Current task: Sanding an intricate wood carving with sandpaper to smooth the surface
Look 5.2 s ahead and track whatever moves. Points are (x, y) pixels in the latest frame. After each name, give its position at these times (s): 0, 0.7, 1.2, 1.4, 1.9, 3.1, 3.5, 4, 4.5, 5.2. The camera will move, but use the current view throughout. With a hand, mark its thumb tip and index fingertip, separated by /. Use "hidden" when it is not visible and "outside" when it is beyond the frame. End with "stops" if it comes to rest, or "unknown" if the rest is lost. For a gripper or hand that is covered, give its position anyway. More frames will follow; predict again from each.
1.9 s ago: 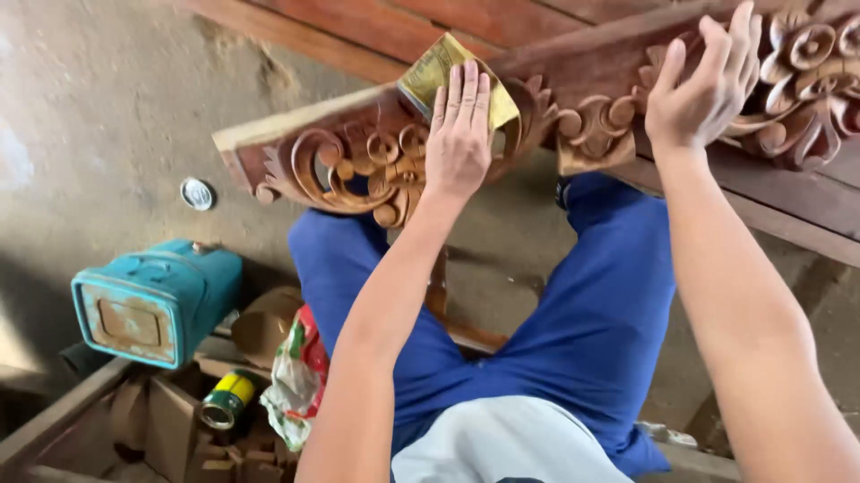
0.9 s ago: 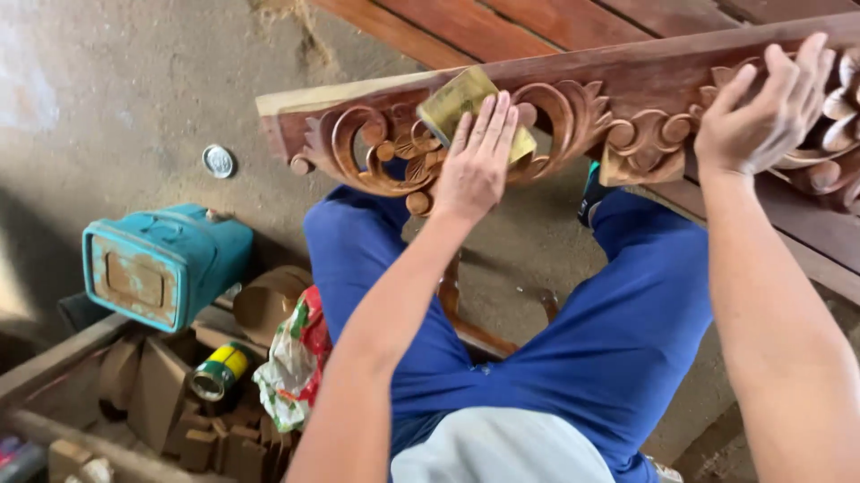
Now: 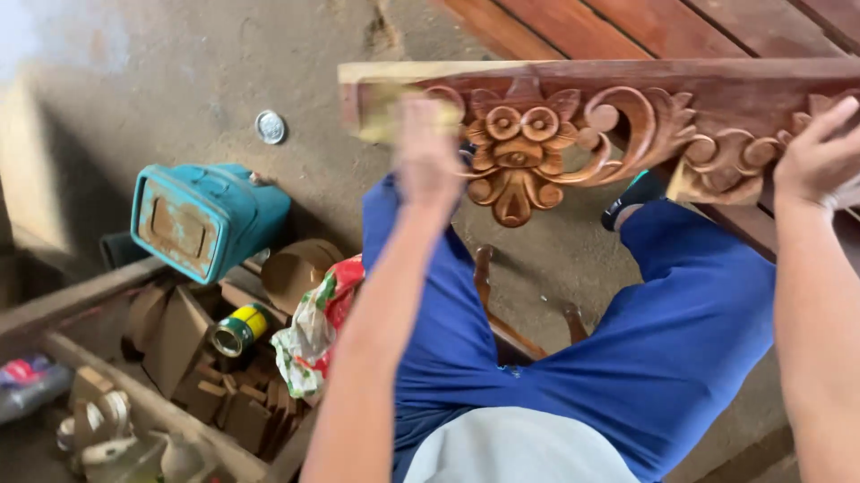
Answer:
folded yellow and dark gray sandpaper: (400, 114) (592, 244) (589, 204) (585, 213) (646, 125) (657, 61) (635, 141) (616, 192) (588, 219) (609, 169)
left hand: (441, 136)/(432, 102) (554, 226)/(545, 228) (579, 182)/(615, 156) (578, 184)/(600, 139) (301, 75)/(305, 77) (318, 55)/(337, 59) (314, 52)/(333, 57) (324, 54)/(338, 60) (322, 54)/(334, 58) (326, 60)/(337, 64)
right hand: (852, 101)/(825, 113) (598, 239)/(617, 234) (574, 200)/(589, 176) (579, 198)/(586, 169) (609, 97)/(630, 101) (605, 76)/(610, 85) (615, 98)/(635, 107) (627, 137)/(637, 151) (592, 175)/(601, 187) (587, 131)/(595, 136)

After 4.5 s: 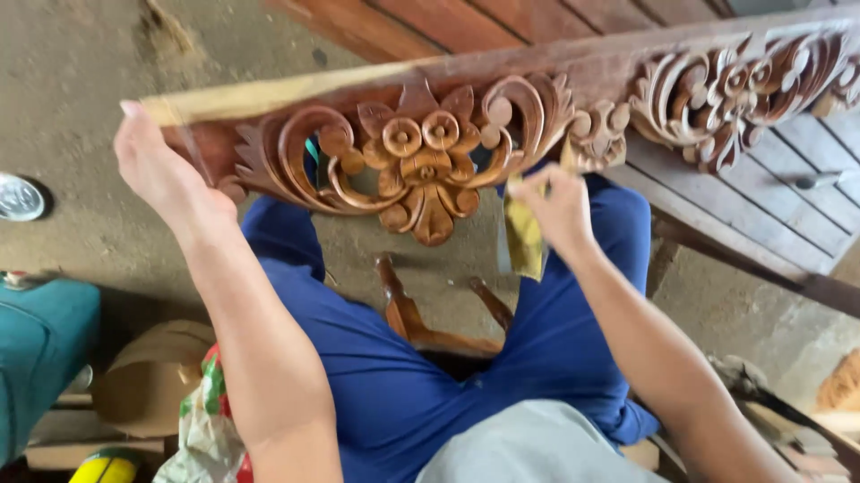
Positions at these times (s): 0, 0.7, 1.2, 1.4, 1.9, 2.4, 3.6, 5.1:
folded yellow and dark gray sandpaper: (523, 231) (536, 181) (545, 200) (514, 178) (474, 236) (482, 284) (543, 162) (451, 124)
left hand: (129, 109)/(146, 106) (138, 116)/(154, 115) (143, 118)/(152, 113) (142, 109)/(148, 103) (149, 116)/(148, 107) (294, 144)/(284, 115) (404, 165)/(396, 156) (286, 239)/(274, 227)
right hand: (513, 186)/(525, 196) (502, 146)/(513, 150) (519, 156)/(521, 162) (506, 132)/(497, 151) (480, 184)/(493, 201) (465, 242)/(476, 243) (517, 180)/(515, 172) (446, 153)/(418, 117)

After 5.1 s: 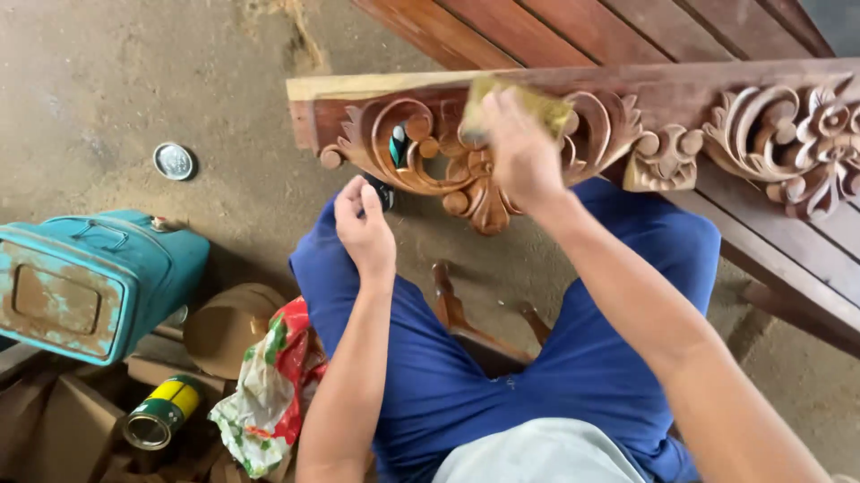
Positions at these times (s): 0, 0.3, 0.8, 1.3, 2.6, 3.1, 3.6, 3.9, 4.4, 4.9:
folded yellow and dark gray sandpaper: (517, 110) (479, 101) (433, 116) (505, 172) (529, 78) (515, 82) (524, 72) (525, 66) (596, 85) (611, 109)
left hand: (365, 191)/(358, 181) (309, 161)/(303, 154) (385, 144)/(370, 128) (488, 165)/(483, 153) (398, 129)/(406, 121) (385, 129)/(393, 121) (396, 129)/(403, 123) stops
right hand: (510, 138)/(489, 100) (459, 123)/(436, 90) (423, 138)/(410, 123) (497, 152)/(518, 157) (519, 77)/(509, 83) (525, 70)/(511, 82) (505, 94)/(524, 87) (507, 86)/(522, 75) (558, 97)/(555, 98) (554, 122)/(537, 106)

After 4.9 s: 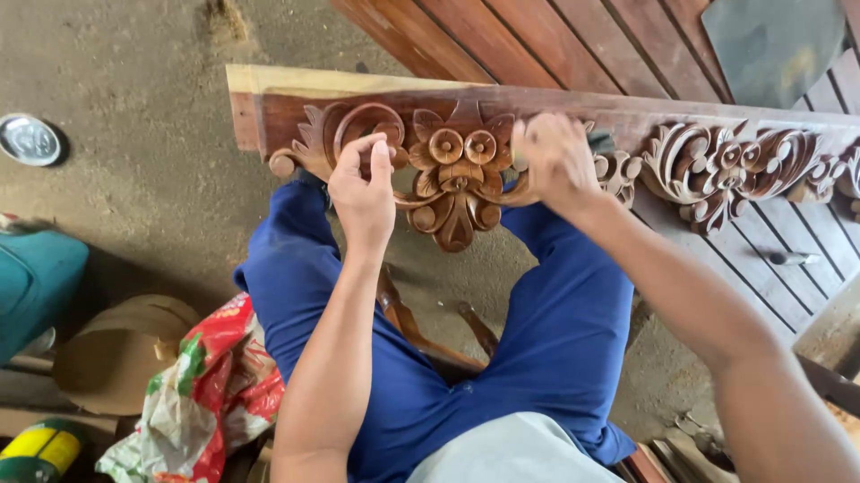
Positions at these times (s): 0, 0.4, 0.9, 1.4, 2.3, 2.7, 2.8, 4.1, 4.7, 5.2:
folded yellow and dark gray sandpaper: (589, 141) (616, 154) (564, 177) (521, 158) (517, 161) (511, 180) (513, 206) (614, 269) (546, 87) (567, 103)
left hand: (377, 147)/(384, 139) (391, 152)/(391, 144) (398, 151)/(397, 143) (388, 151)/(389, 141) (393, 150)/(393, 140) (395, 151)/(392, 143) (395, 151)/(394, 142) (540, 213)/(538, 183) (395, 213)/(384, 202) (387, 205)/(378, 198)
right hand: (533, 146)/(516, 127) (553, 159)/(546, 153) (522, 174)/(508, 174) (499, 136)/(517, 129) (512, 117)/(534, 134) (504, 154)/(524, 155) (500, 169)/(518, 166) (624, 250)/(633, 234) (545, 147)/(524, 155) (541, 147)/(522, 157)

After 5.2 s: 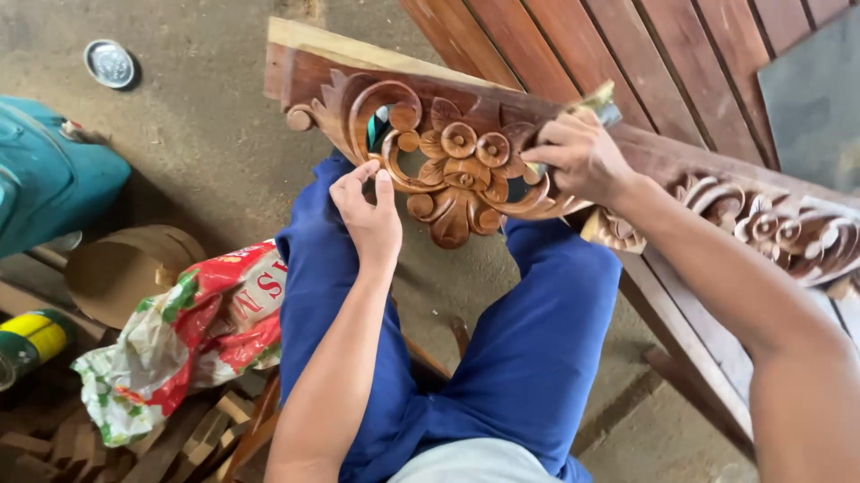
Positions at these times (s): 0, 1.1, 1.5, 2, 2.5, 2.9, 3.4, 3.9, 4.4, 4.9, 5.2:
folded yellow and dark gray sandpaper: (586, 115) (302, 102) (330, 98) (357, 91) (322, 98) (351, 137) (351, 120) (289, 118) (323, 120) (357, 68) (356, 56)
left hand: (381, 176)/(375, 167) (311, 106)/(287, 84) (372, 134)/(377, 97) (407, 122)/(402, 83) (373, 126)/(376, 94) (426, 146)/(412, 108) (394, 128)/(387, 100) (371, 106)/(369, 76) (336, 118)/(318, 117) (413, 97)/(383, 82) (408, 89)/(378, 73)
right hand: (552, 156)/(529, 162) (659, 137)/(669, 133) (662, 126)/(659, 132) (655, 135)/(656, 138) (663, 127)/(657, 132) (658, 130)/(659, 133) (654, 141)/(654, 142) (659, 128)/(662, 132) (659, 131)/(660, 133) (659, 126)/(660, 129) (658, 124)/(662, 127)

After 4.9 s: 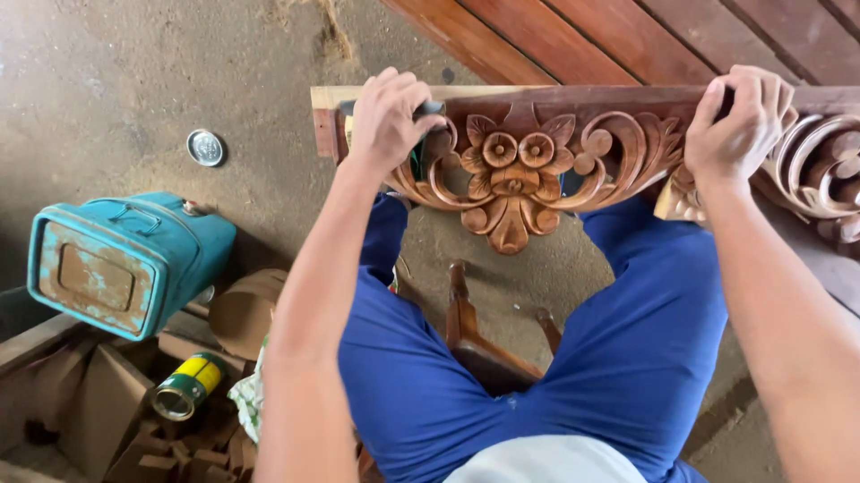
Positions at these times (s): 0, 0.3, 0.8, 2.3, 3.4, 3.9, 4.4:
folded yellow and dark gray sandpaper: (390, 113) (386, 103) (344, 147) (664, 391) (353, 70) (368, 87) (333, 60)
left hand: (446, 122)/(415, 119) (439, 117)/(409, 112) (369, 133)/(353, 142) (667, 384)/(656, 368) (275, 70)/(302, 77) (274, 68)/(299, 81) (265, 84)/(299, 88)
right hand: (717, 84)/(720, 86) (716, 81)/(722, 83) (715, 80)/(720, 84) (656, 380)/(648, 368) (343, 94)/(349, 77) (367, 90)/(370, 86) (324, 111)/(319, 120)

